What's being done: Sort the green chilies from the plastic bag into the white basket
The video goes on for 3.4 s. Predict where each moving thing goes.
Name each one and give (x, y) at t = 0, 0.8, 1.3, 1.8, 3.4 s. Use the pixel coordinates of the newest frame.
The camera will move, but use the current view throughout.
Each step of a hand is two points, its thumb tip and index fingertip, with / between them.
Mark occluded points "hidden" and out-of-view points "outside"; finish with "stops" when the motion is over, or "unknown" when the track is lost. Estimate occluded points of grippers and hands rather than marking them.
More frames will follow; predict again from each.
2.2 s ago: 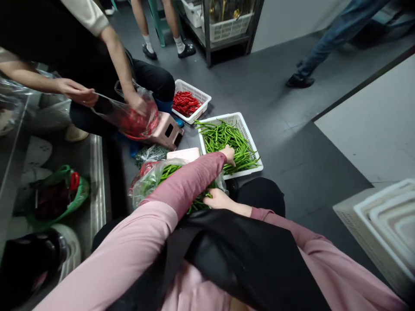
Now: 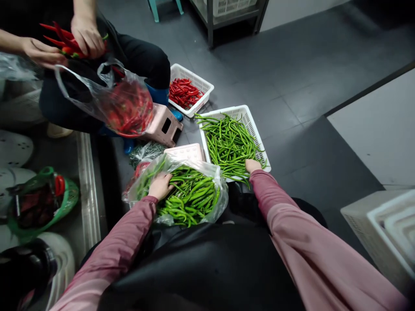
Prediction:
clear plastic bag of green chilies: (182, 192) (183, 191) (179, 193) (184, 191) (165, 192)

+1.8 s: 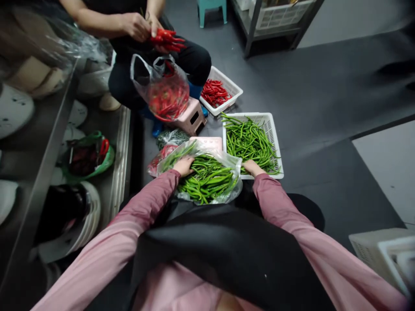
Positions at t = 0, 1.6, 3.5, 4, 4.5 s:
clear plastic bag of green chilies: (202, 175) (202, 159) (203, 157) (204, 170) (206, 187)
right hand: (239, 165)/(242, 166) (238, 144)/(244, 151) (231, 161)/(238, 164) (233, 170)/(240, 173) (249, 181)/(255, 175)

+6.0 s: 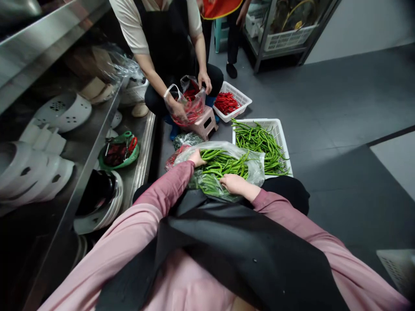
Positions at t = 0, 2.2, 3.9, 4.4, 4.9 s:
clear plastic bag of green chilies: (222, 169) (224, 178) stops
bunch of long green chilies: hidden (228, 160) (210, 156) stops
left hand: (208, 162)/(203, 152) (222, 167)/(219, 162) (214, 170)/(211, 164) stops
right hand: (222, 183)/(221, 184) (224, 165)/(228, 167) unknown

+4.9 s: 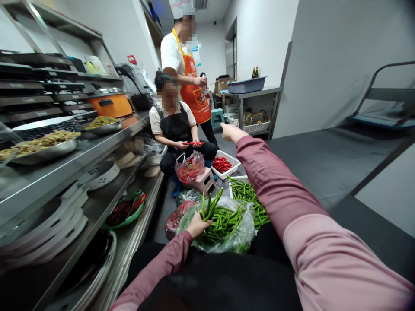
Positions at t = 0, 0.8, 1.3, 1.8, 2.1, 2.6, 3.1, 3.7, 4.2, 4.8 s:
bunch of long green chilies: (209, 207) (214, 202) (218, 209) (208, 202) (203, 196) (207, 184) (202, 182) (189, 178) (200, 176) (198, 177)
left hand: (212, 221)/(211, 216) (218, 216)/(215, 208) (217, 226)/(217, 217) (210, 219)/(209, 210) (206, 213)/(204, 208) (210, 199)/(207, 197) (207, 192)/(205, 190) (199, 184)/(197, 184) (208, 183)/(205, 182) (206, 182)/(204, 183)
right hand: (222, 135)/(224, 128) (215, 215)/(213, 207) (224, 209)/(227, 210) (223, 205)/(225, 208) (223, 206)/(224, 210) (212, 218)/(210, 215) (216, 215)/(217, 218) (216, 217)/(217, 219) (214, 215)/(212, 213) (213, 219)/(212, 225)

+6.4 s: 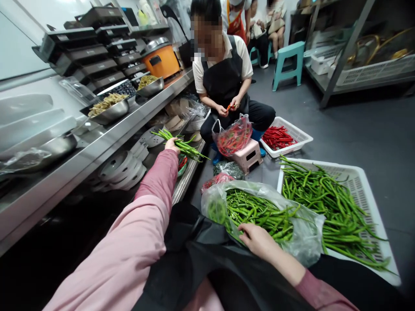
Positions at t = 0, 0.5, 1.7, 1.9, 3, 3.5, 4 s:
bunch of long green chilies: (180, 145) (176, 142) (241, 196) (238, 191) (231, 191) (229, 194) (205, 175)
left hand: (178, 139)/(176, 138) (177, 136)/(176, 136) (245, 191)/(248, 194) (242, 188)/(245, 190) (234, 184)/(235, 184) (232, 183)/(233, 182) (204, 164)/(204, 165)
right hand: (242, 236)/(237, 232) (241, 232)/(236, 231) (250, 221)/(250, 220) (249, 222)/(254, 226) (247, 234)/(247, 240) (251, 217)/(251, 218) (251, 218)/(252, 219)

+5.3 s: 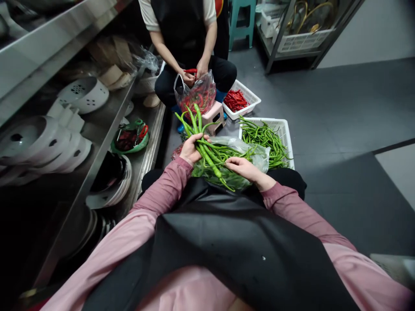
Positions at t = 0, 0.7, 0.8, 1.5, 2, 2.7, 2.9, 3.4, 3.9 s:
bunch of long green chilies: (202, 145) (197, 141) (198, 139) (195, 144) (196, 145) (200, 130) (205, 128) (206, 142) (202, 140)
left hand: (202, 134)/(204, 134) (198, 133)/(199, 135) (196, 130)/(198, 132) (188, 131)/(193, 132) (188, 130)/(194, 132) (204, 130)/(204, 129) (212, 134)/(210, 130) (207, 138)/(208, 139) (199, 132)/(202, 133)
right hand: (225, 163)/(224, 166) (222, 163)/(228, 168) (224, 161)/(229, 165) (223, 161)/(222, 166) (213, 163)/(212, 167) (217, 152)/(215, 149) (216, 149)/(213, 144) (214, 157)/(218, 158) (214, 156)/(208, 149)

